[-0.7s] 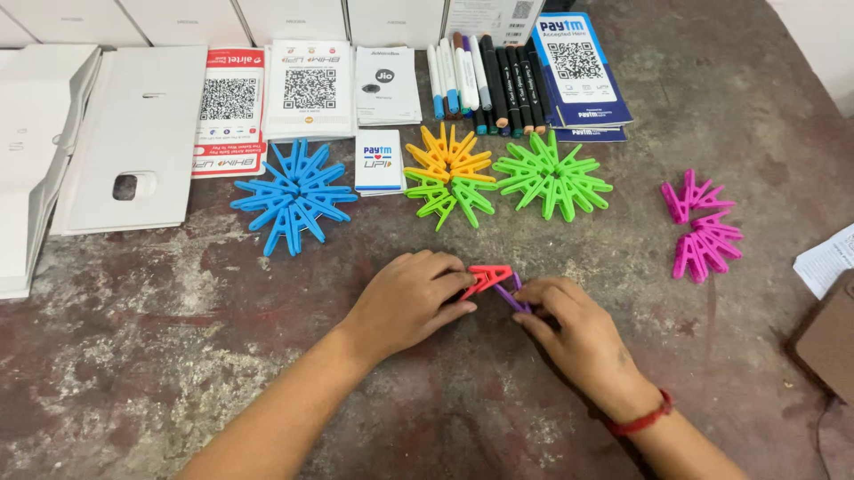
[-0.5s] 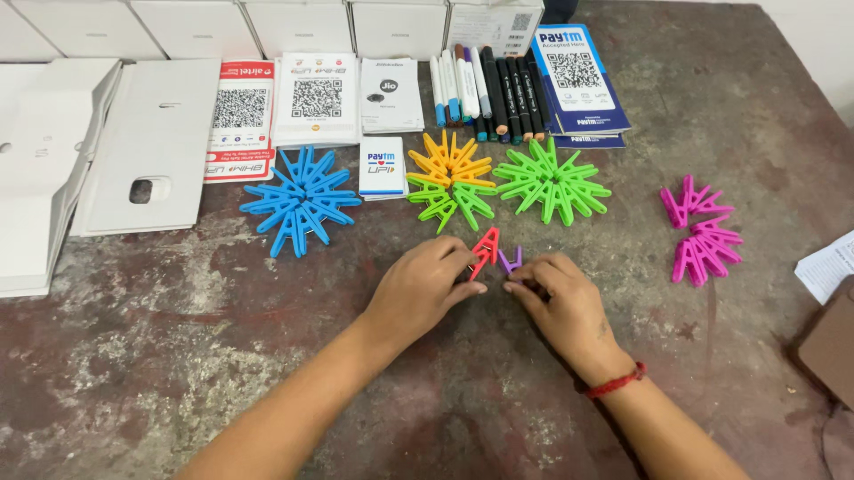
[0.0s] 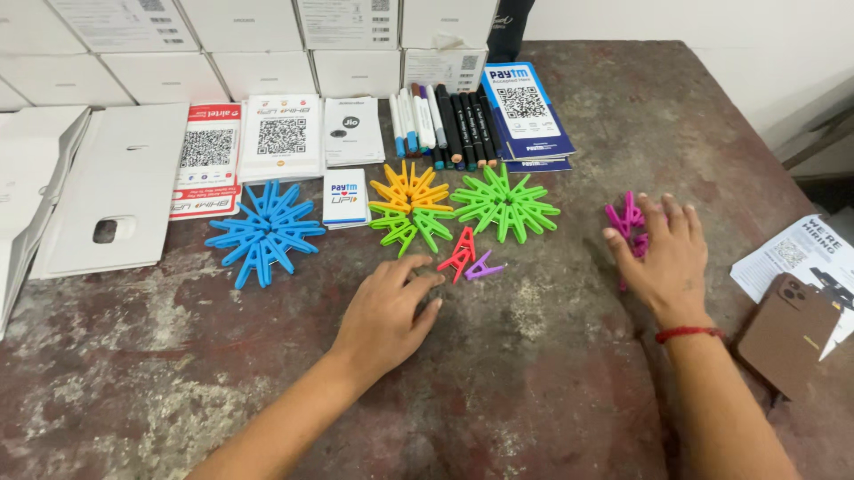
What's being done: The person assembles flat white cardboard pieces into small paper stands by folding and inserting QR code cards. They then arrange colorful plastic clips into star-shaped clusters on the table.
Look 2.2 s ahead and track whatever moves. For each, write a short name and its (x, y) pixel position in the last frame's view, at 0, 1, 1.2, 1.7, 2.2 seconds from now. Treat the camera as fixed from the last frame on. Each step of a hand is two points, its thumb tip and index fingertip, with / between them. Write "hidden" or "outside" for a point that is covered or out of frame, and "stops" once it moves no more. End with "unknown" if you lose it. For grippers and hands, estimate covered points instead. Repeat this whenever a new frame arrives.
bunch of magenta clips: (630, 233) (593, 232) (583, 230) (574, 218) (581, 227)
left hand: (436, 307)/(438, 278) (471, 282)/(471, 252) (472, 281)/(470, 250) (472, 283)/(470, 253) (414, 347)/(397, 288)
right hand: (604, 235)/(637, 197) (581, 255)/(590, 216) (572, 252)/(580, 212) (564, 234)/(568, 198) (503, 330)/(503, 275)

